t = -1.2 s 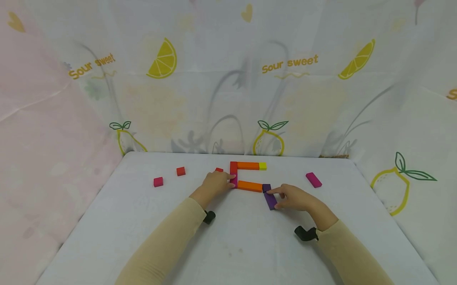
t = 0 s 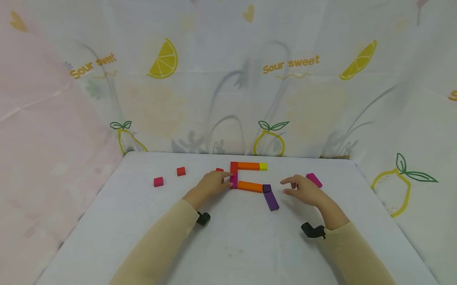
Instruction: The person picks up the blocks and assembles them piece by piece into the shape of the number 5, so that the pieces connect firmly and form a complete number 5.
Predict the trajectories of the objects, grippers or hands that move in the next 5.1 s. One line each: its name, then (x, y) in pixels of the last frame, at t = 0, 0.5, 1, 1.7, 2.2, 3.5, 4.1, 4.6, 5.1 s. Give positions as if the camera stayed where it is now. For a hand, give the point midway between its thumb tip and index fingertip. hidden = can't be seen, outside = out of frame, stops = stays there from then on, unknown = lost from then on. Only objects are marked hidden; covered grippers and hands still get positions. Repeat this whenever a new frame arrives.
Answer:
red rectangular block: (218, 171) (218, 171) (218, 171) (216, 178) (216, 185) (225, 209) (227, 217) (236, 225) (243, 231)
magenta rectangular block: (314, 180) (314, 180) (313, 180) (314, 181) (314, 185) (305, 206) (299, 212) (287, 220) (278, 221)
left hand: (228, 181) (214, 174) (215, 175) (215, 179) (214, 187) (220, 210) (223, 218) (232, 226) (239, 231)
right hand: (279, 188) (297, 179) (307, 180) (309, 182) (309, 187) (302, 207) (298, 215) (286, 224) (276, 225)

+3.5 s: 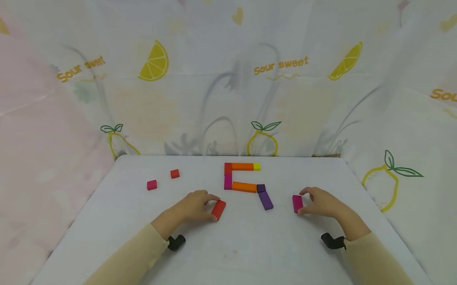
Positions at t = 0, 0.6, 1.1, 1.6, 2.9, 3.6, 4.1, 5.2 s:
red rectangular block: (218, 210) (221, 218) (230, 226) (237, 231) (244, 229) stops
magenta rectangular block: (298, 204) (292, 210) (281, 219) (272, 221) (267, 219) stops
left hand: (214, 211) (217, 219) (227, 226) (233, 232) (239, 232) stops
right hand: (295, 206) (291, 214) (280, 223) (270, 225) (265, 224) stops

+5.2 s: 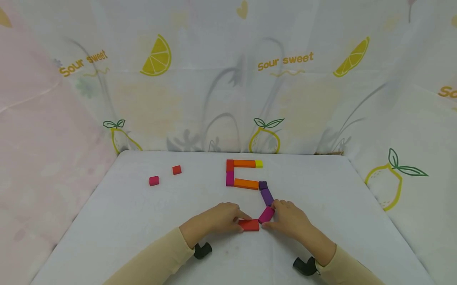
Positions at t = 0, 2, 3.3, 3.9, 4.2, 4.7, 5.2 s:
left hand: (244, 227) (242, 226) (224, 205) (196, 181) (183, 171) (176, 165) (173, 169)
right hand: (264, 220) (264, 220) (257, 214) (246, 221) (244, 224) stops

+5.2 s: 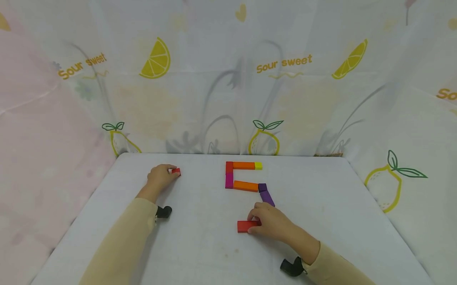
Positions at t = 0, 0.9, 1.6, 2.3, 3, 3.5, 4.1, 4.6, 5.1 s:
small red square block: (176, 172) (181, 178) (190, 189) (205, 202) (223, 216) (228, 221) (230, 222) stops
left hand: (172, 171) (178, 177) (188, 189) (203, 203) (221, 218) (226, 224) (228, 225) (230, 226) (231, 228)

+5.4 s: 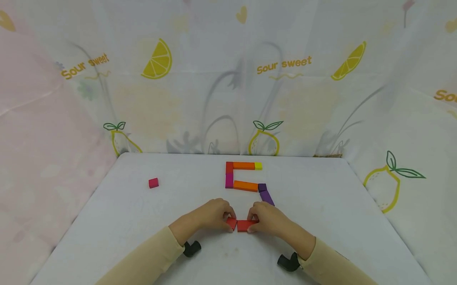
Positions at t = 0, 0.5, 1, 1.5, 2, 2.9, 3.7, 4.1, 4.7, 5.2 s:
small pink square block: (154, 183) (154, 183) (154, 183) (154, 183) (154, 183) (153, 182) (158, 184) (166, 185) (183, 190) (196, 196)
left hand: (231, 227) (228, 221) (203, 204) (172, 186) (156, 182) (150, 183) (156, 185) (163, 186) (180, 192) (193, 198)

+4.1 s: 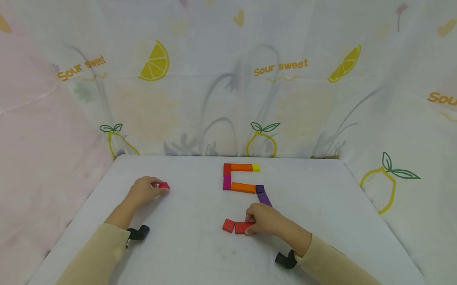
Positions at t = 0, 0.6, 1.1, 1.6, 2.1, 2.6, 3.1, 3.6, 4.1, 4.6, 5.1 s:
small pink square block: (164, 187) (180, 192) (194, 198) (202, 202) (210, 208) (212, 212) (213, 212) (218, 213) stops
left hand: (161, 188) (177, 194) (190, 200) (200, 205) (207, 211) (209, 215) (210, 213) (213, 216) (214, 219) stops

